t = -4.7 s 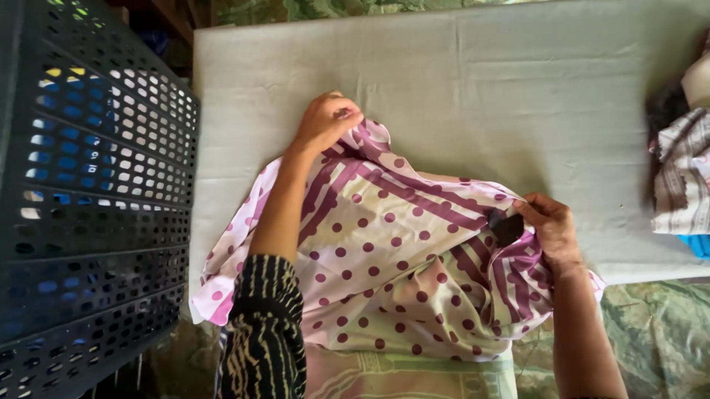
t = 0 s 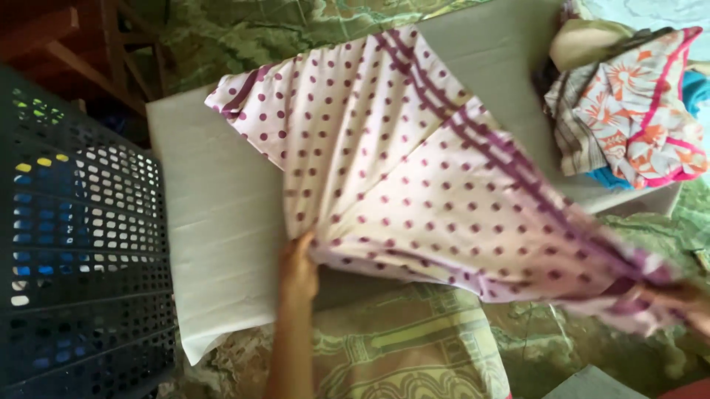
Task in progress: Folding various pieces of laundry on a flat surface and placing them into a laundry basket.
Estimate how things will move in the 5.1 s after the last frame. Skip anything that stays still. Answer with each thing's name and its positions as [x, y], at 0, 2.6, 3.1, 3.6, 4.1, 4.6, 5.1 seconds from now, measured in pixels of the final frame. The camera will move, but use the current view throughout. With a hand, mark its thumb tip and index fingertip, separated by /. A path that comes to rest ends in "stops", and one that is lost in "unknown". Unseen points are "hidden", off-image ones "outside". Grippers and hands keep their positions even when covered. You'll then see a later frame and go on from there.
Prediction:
pink polka-dot scarf: [422, 188] [323, 58] [349, 124] [367, 167] [347, 136] [347, 144] [351, 153]

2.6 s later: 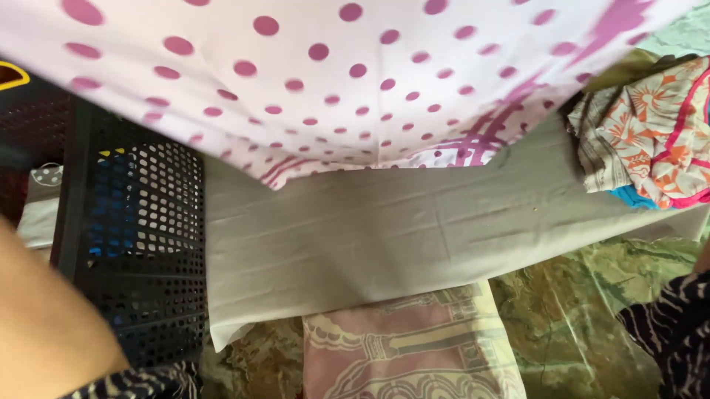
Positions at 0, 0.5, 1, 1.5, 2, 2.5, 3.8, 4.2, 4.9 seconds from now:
pink polka-dot scarf: [361, 72] [379, 134] [392, 177] [376, 146] [375, 153] [380, 161] [385, 189] [386, 182] [389, 184]

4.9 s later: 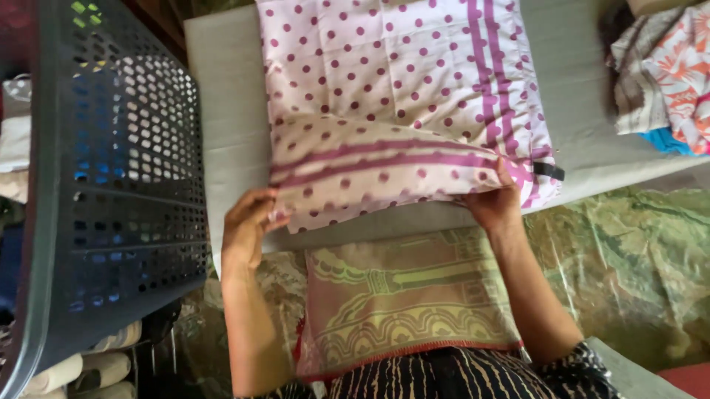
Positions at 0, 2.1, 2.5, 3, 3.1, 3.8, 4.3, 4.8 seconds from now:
pink polka-dot scarf: [405, 100] [393, 80] outside [395, 105] [395, 108] [400, 106] [397, 104] [398, 110]
left hand: [272, 197]/[274, 189] [244, 132]/[262, 131] [164, 36]/[155, 65] [277, 220]/[275, 220] [276, 227]/[273, 224] [328, 170]/[325, 151] [336, 160]/[327, 135] [331, 178]/[320, 153]
right hand: [506, 148]/[486, 155] [560, 64]/[547, 83] outside [529, 177]/[533, 166] [529, 184]/[537, 170] [399, 193]/[405, 165] [439, 149]/[445, 117] [523, 157]/[535, 159]

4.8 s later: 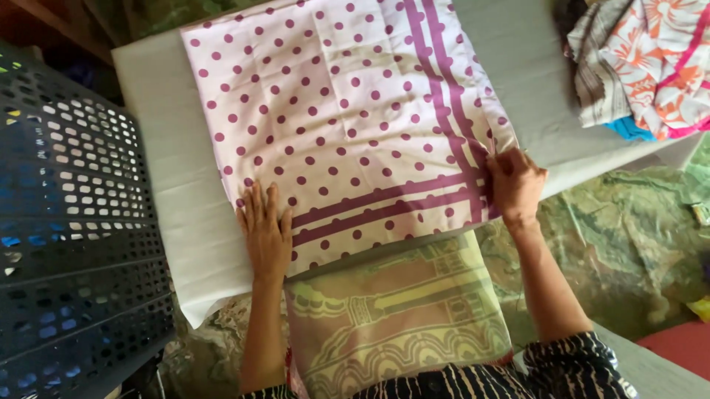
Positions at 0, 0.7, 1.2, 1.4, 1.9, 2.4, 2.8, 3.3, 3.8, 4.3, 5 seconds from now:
pink polka-dot scarf: [353, 127] [357, 123] [357, 119] [354, 120] [362, 121] [358, 122] [359, 120] [355, 123] [362, 130] [360, 144] [366, 157]
left hand: [291, 209]/[275, 184] [315, 151]/[300, 121] [314, 149]/[300, 121] [311, 145]/[298, 119] [295, 91]/[281, 66] [297, 87]/[281, 61] [270, 54]/[252, 27] [218, 49]/[222, 25] [211, 53]/[219, 42] [200, 75]/[213, 65] [239, 201]/[243, 178]
right hand: [488, 158]/[500, 160] [308, 181]/[297, 144] [444, 75]/[450, 43] [440, 72]/[449, 39] [332, 94]/[319, 69] [414, 27]/outside [327, 52]/[301, 31] outside outside [433, 7]/[423, 1] [466, 137]/[489, 116]

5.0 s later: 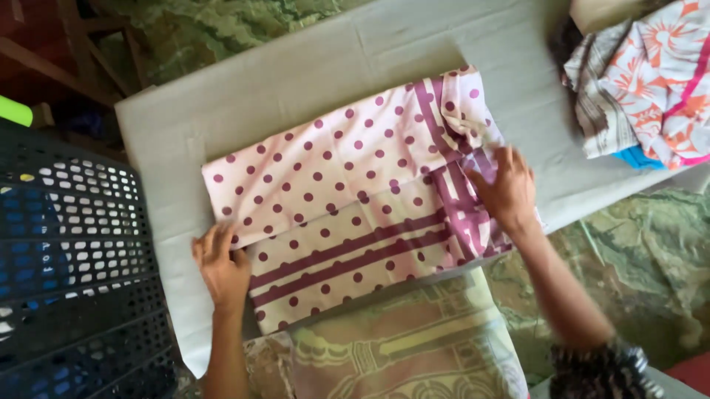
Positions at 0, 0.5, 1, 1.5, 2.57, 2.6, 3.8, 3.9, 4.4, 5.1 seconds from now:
left hand: [235, 248]/[238, 227] [301, 228]/[288, 204] [301, 228]/[287, 203] [285, 207]/[275, 185] [270, 173]/[243, 153] [269, 172]/[242, 153] [299, 189]/[278, 164] [305, 200]/[282, 176] [238, 242]/[210, 224] [273, 306]/[246, 300]
right hand: [462, 174]/[483, 151] [523, 207]/[536, 196] [458, 183]/[464, 163] [415, 138]/[416, 113] [442, 73]/[447, 71] [445, 70]/[449, 70] [370, 174]/[364, 136] [369, 184]/[361, 148] [444, 150]/[456, 111] [500, 228]/[541, 208]

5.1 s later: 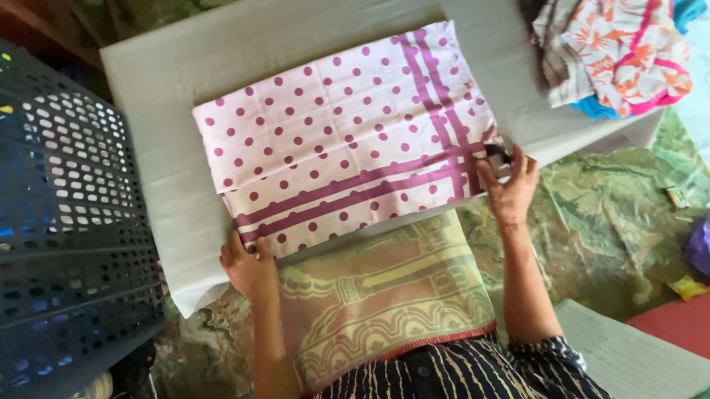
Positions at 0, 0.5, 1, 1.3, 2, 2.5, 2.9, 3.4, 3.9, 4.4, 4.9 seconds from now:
pink polka-dot scarf: [349, 142] [351, 143] [348, 140] [349, 144] [350, 159] [347, 158] [340, 128] [338, 124] [337, 122] [341, 121] [345, 119]
left hand: [264, 240]/[237, 232] [268, 237]/[249, 242] [266, 235]/[252, 243] [263, 235]/[251, 239] [260, 256]/[254, 254] [227, 244]/[221, 231] [202, 183]/[197, 174] [204, 150]/[203, 150] [220, 159]/[192, 149] [250, 158]/[241, 135] [269, 144]/[248, 119]
right hand: [476, 167]/[512, 145] [466, 168]/[498, 158] [467, 165]/[482, 165] [465, 164]/[489, 162] [482, 176]/[487, 171] [490, 159]/[481, 147] [479, 91]/[480, 95] [452, 70]/[448, 70] [462, 71]/[452, 60] [434, 81]/[450, 57] [311, 134]/[305, 99]

